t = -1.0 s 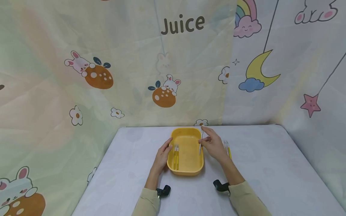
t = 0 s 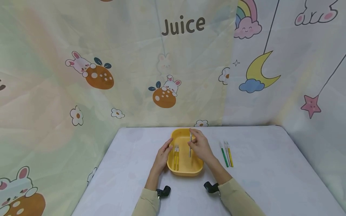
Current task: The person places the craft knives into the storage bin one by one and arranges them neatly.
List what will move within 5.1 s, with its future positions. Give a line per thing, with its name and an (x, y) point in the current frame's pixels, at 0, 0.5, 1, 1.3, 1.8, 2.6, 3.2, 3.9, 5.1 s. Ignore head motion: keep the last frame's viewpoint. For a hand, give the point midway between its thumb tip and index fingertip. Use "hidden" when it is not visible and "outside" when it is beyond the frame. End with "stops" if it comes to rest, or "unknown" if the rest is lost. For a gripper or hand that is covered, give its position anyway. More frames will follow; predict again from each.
silver craft knife: (190, 144) (187, 144) (185, 145) (183, 146) (182, 148) (182, 154) (181, 157) stops
right hand: (190, 136) (187, 137) (184, 138) (183, 139) (181, 141) (180, 147) (180, 151) (179, 154) (178, 147)

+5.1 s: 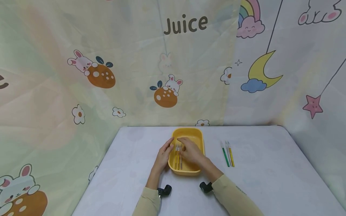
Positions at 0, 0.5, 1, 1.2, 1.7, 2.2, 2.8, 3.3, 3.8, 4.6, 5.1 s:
right hand: (179, 147) (187, 140) (195, 137) (199, 136) (207, 134) (215, 133) (221, 133) (222, 136) (221, 141) (219, 144) (218, 146)

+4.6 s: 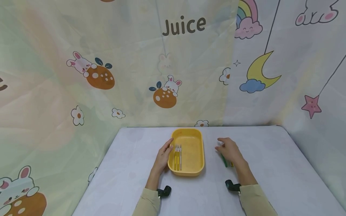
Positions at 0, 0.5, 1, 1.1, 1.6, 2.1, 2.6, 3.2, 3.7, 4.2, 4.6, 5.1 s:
green craft knife: (224, 157) (224, 157) (226, 163) (226, 163) (222, 156) (218, 154) (215, 147) (211, 142) (206, 141) (203, 141) (198, 142) (191, 143)
right hand: (218, 144) (218, 147) (217, 149) (216, 148) (217, 146) (216, 144) (215, 139) (211, 136) (206, 134) (203, 135) (198, 135) (192, 136)

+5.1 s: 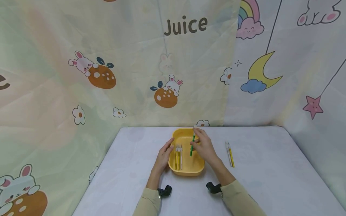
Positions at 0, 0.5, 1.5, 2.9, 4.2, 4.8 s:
green craft knife: (193, 142) (189, 143) (184, 147) (183, 154) (183, 158) (183, 157)
right hand: (193, 136) (189, 136) (184, 141) (182, 147) (181, 153) (181, 144)

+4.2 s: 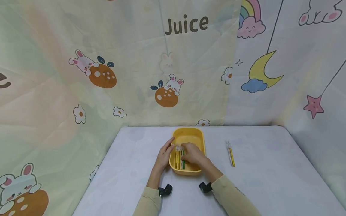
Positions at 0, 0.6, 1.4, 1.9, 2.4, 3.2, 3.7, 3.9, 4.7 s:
right hand: (182, 152) (181, 144) (196, 135) (207, 134) (217, 134) (225, 136) (226, 138) (225, 139) (223, 144)

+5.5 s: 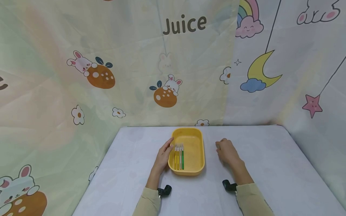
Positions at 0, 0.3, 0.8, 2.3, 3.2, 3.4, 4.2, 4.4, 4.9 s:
silver craft knife: (222, 155) (221, 155) (218, 153) (205, 141) (197, 144) (195, 144) (188, 145) (188, 145) (186, 146)
right hand: (218, 148) (218, 147) (217, 144) (205, 134) (198, 135) (196, 136) (190, 137) (189, 137) (187, 139)

